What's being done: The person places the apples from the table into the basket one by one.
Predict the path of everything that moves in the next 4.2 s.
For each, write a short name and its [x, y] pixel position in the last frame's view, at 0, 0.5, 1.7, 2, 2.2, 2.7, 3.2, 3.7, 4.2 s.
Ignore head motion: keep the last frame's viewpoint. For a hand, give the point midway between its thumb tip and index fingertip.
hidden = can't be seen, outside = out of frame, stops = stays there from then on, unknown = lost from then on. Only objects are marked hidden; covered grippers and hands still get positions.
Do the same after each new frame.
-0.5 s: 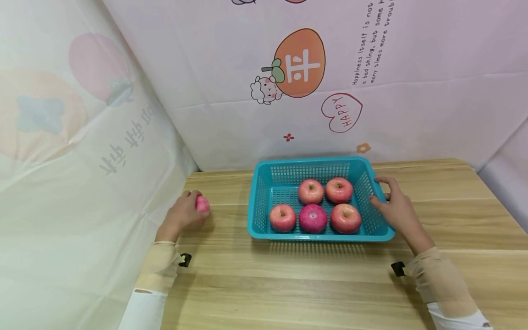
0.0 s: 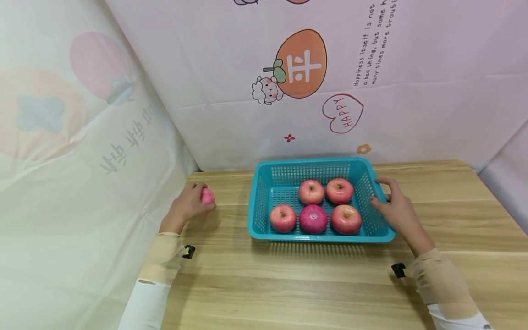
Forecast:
pink apple: [204, 199] [209, 191] [220, 181] [222, 179] [224, 178] [227, 176] [231, 174] [238, 171] [247, 169]
left hand: [215, 196] [220, 189] [232, 180] [234, 179] [236, 178] [240, 177] [244, 174] [251, 171] [260, 168]

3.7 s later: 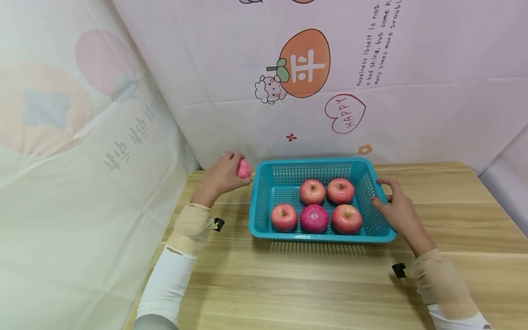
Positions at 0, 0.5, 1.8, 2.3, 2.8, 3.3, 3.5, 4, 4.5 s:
pink apple: [240, 170] [249, 167] [268, 166] [275, 167] [278, 169] [282, 171] [283, 172] [285, 175] [287, 178]
left hand: [252, 169] [261, 167] [281, 167] [288, 169] [291, 170] [295, 172] [296, 173] [298, 174] [300, 176]

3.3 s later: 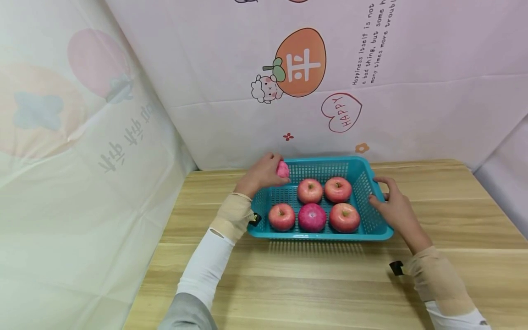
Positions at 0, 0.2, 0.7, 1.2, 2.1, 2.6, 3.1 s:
pink apple: [279, 171] [280, 171] [282, 174] [284, 177] [285, 184] [284, 188] hidden
left hand: [292, 172] [293, 172] [296, 174] [297, 175] [298, 180] [298, 183] unknown

